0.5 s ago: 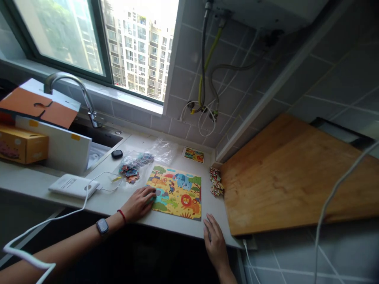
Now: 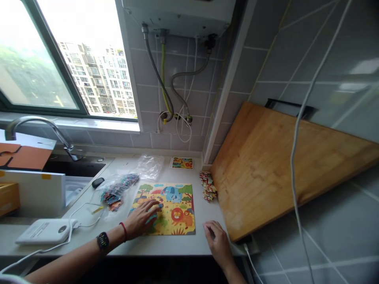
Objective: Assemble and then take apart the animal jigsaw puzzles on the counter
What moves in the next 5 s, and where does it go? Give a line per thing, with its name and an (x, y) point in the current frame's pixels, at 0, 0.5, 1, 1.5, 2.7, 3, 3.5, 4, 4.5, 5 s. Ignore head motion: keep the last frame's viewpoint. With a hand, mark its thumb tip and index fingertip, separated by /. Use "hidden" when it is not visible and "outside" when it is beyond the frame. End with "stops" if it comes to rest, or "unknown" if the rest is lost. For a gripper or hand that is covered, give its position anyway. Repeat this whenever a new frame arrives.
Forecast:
stack of orange and yellow animal puzzle pieces: (189, 225) (189, 225) (189, 225) (189, 225) (189, 225) (189, 225) (189, 222) (191, 223) (195, 219) (192, 216)
left hand: (154, 216)/(161, 211) (171, 200)/(170, 186) (172, 204)/(171, 188) (172, 203)/(172, 189) (189, 229)/(187, 225) (186, 230)/(187, 225) (181, 226)/(187, 221) (181, 228)/(187, 214) stops
right hand: (206, 225)/(201, 226) (207, 224)/(205, 229) (204, 227)/(204, 231) (189, 234)/(192, 226) (193, 230)/(191, 222) (193, 229)/(192, 219) (192, 230)/(191, 224) (198, 231)/(195, 231) (201, 229)/(198, 223) (194, 223)/(196, 223)

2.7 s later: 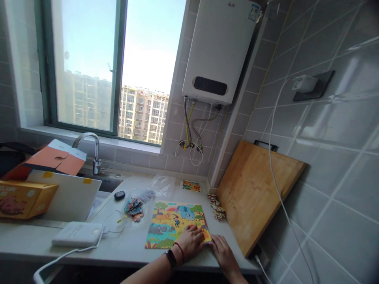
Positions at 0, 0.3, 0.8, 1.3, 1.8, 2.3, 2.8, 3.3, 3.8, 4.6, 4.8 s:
stack of orange and yellow animal puzzle pieces: (207, 237) (207, 237) (207, 235) (210, 235) (212, 233) (207, 232) (206, 235) (205, 237) (211, 225) (216, 220) (215, 220)
left hand: (206, 243)/(204, 240) (205, 243)/(204, 240) (199, 240)/(204, 235) (198, 242)/(202, 230) (199, 241)/(203, 228) (199, 242)/(203, 229) (199, 243)/(202, 235) (199, 242)/(203, 232) (203, 250)/(201, 228) (197, 224)/(200, 202) (197, 223)/(201, 201)
right hand: (211, 241)/(208, 236) (212, 239)/(208, 233) (211, 240)/(208, 237) (217, 239)/(213, 243) (219, 238)/(214, 235) (210, 237)/(212, 237) (207, 241)/(206, 228) (206, 244)/(207, 230) (215, 225)/(210, 223) (220, 219)/(216, 221) (221, 219)/(216, 220)

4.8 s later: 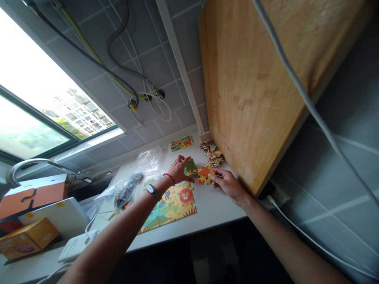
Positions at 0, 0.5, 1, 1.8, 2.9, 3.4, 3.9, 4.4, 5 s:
left hand: (193, 182)/(191, 158) (186, 161)/(184, 164) (193, 167)/(187, 171) (196, 163)/(192, 166) (196, 182)/(195, 162) (181, 187)/(184, 162) (181, 171)/(179, 167) (176, 172)/(177, 173) (177, 164)/(177, 162)

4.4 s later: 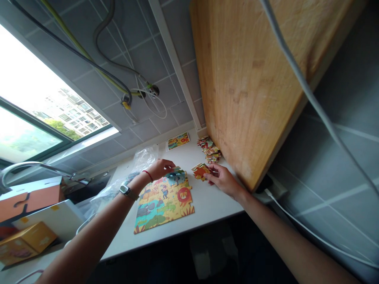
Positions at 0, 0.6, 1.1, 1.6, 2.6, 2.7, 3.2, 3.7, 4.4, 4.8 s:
blue and green puzzle section: (176, 173) (176, 166) (204, 165) hidden hidden hidden hidden hidden hidden hidden
blue and yellow puzzle section: hidden hidden hidden hidden (184, 178) (183, 176) (187, 175) (197, 167) hidden hidden
left hand: (173, 170)/(175, 171) (173, 162)/(173, 160) (202, 167)/(200, 166) (197, 168)/(197, 169) (182, 186)/(184, 172) (182, 185)/(183, 170) (191, 180)/(186, 175) (202, 172)/(193, 162) (184, 214)/(188, 183) (185, 199)/(182, 186)

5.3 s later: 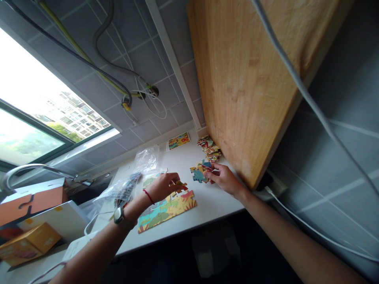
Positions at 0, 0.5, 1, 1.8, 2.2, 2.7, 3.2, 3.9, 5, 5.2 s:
stack of orange and yellow animal puzzle pieces: (201, 172) (201, 172) (201, 173) (202, 172) (202, 173) (202, 172) (199, 175) (198, 179) stops
lion puzzle section: (180, 188) (187, 199) (188, 198) (187, 201) (181, 184) (192, 171) hidden hidden hidden hidden
left hand: (185, 187)/(178, 187) (187, 207)/(189, 191) (186, 208)/(189, 193) (187, 206)/(188, 197) (185, 184)/(180, 181) (195, 174)/(189, 169) (191, 177)/(191, 174) (197, 184)/(191, 168) (165, 242)/(158, 216) (165, 248)/(159, 219)
right hand: (204, 172)/(204, 169) (203, 172)/(203, 170) (203, 172)/(203, 169) (203, 173)/(204, 170) (203, 173)/(204, 171) (201, 176)/(202, 173) (203, 181)/(200, 175) (197, 187)/(196, 176) (199, 185)/(198, 173) (200, 182)/(203, 162)

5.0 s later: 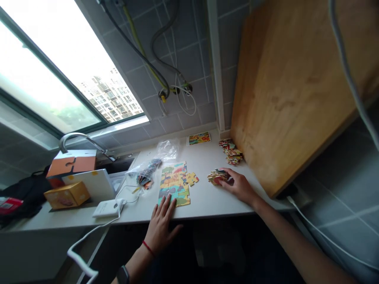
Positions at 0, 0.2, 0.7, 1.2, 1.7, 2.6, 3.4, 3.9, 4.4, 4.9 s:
stack of orange and yellow animal puzzle pieces: (220, 177) (219, 177) (221, 173) (221, 172) (227, 172) (207, 165) (185, 172) (185, 170) (189, 164) (193, 163)
yellow puzzle piece: (192, 179) (192, 179) (192, 179) (194, 180) (175, 176) (183, 179) (181, 180) hidden hidden hidden
empty clear plastic bag: (168, 149) (168, 149) (168, 149) (168, 149) (168, 149) (168, 149) (168, 149) (168, 149) (172, 149) (176, 153)
left hand: (178, 223)/(176, 199) (178, 228)/(176, 202) (182, 193)/(177, 178) (191, 185)/(191, 170) (173, 178)/(174, 185) (178, 183)/(180, 175) (177, 183)/(173, 168) (178, 177)/(176, 171) (176, 151)/(171, 138) (172, 155)/(175, 160)
right hand: (219, 181)/(218, 170) (220, 179)/(224, 161) (223, 174)/(229, 156) (223, 174)/(227, 161) (227, 173)/(233, 161) (201, 164)/(212, 155) (184, 172)/(188, 165) (183, 170)/(187, 164) (190, 163)/(192, 160) (195, 160)/(194, 158)

